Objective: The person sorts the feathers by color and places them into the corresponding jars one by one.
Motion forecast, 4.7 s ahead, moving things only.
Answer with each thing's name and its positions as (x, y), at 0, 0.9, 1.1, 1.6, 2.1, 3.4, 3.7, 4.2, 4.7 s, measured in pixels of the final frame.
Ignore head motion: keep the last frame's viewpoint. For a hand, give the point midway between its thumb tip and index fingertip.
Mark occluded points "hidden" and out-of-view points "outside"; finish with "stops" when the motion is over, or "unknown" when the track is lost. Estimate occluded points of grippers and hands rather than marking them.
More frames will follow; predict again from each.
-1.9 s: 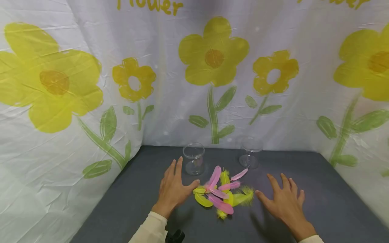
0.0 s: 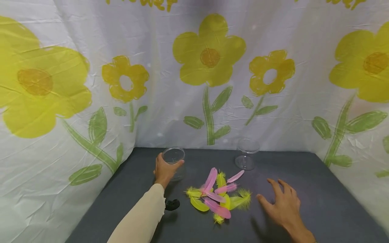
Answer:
clear plastic jar: (174, 164) (157, 191) (160, 194) stops
slim pale pink feather: (215, 197) (215, 197) (215, 197) (215, 197) (213, 197) (201, 174) (189, 172) (169, 179) (159, 192)
left hand: (169, 156) (152, 183) (154, 187) stops
right hand: (259, 187) (258, 181) (251, 184) (229, 192) (220, 198) (208, 166) (197, 163) (175, 170) (163, 182)

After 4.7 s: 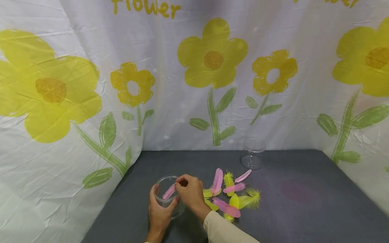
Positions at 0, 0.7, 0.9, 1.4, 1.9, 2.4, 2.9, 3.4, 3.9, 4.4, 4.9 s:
slim pale pink feather: (170, 192) (178, 186) (178, 187) (180, 187) (183, 187) (183, 187) (183, 187) (183, 187) (183, 190) (183, 191) hidden
broad pink feather: (227, 208) (227, 208) (227, 208) (227, 208) (226, 208) (225, 205) (227, 193) (207, 171) (190, 174) (174, 187) (174, 193)
right hand: (172, 183) (192, 175) (212, 174) (241, 198) (235, 208) (233, 207) (234, 187) (217, 165) (198, 167) (181, 177) (177, 185)

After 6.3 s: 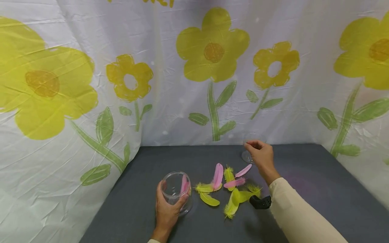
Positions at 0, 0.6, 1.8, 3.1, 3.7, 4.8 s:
pink feather with fluffy base: (235, 183) (235, 183) (234, 182) (224, 164) (199, 165) (180, 191)
right hand: (241, 144) (246, 169) (244, 176) (237, 154) (212, 152) (181, 177)

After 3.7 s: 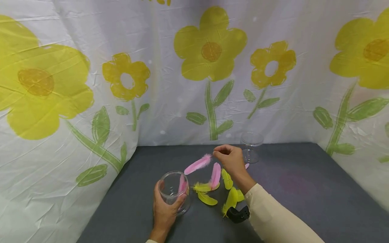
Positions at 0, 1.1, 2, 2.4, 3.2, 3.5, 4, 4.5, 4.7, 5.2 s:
pink feather with fluffy base: (198, 165) (177, 192) hidden hidden hidden hidden hidden hidden hidden hidden
right hand: (210, 152) (179, 177) (195, 169) (214, 158) (247, 152) (251, 157) (248, 162) (245, 163) (245, 164) (250, 160)

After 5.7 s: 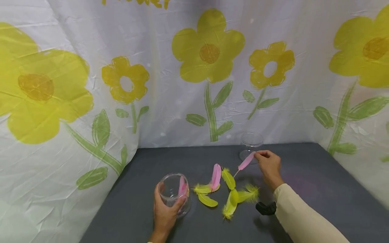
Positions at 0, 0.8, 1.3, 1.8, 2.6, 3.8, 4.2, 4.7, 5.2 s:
narrow pink feather: (247, 161) (219, 157) (199, 161) (183, 178) (186, 189) hidden hidden hidden hidden
right hand: (251, 153) (224, 146) (201, 150) (185, 166) (179, 177) (217, 143) (217, 154) (216, 161) (215, 164)

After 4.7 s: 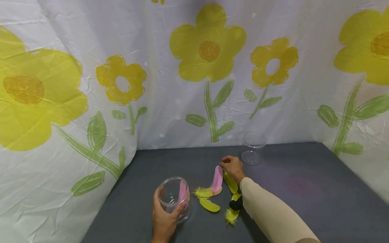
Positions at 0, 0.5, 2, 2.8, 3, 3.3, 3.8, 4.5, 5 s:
long curved pink feather: (218, 179) (217, 180) (233, 173) (215, 172) (205, 178) (186, 193) (178, 202) (188, 213) (190, 207)
right hand: (217, 162) (216, 166) (232, 152) (212, 141) (202, 142) (186, 156) (176, 173) (175, 176) (178, 173)

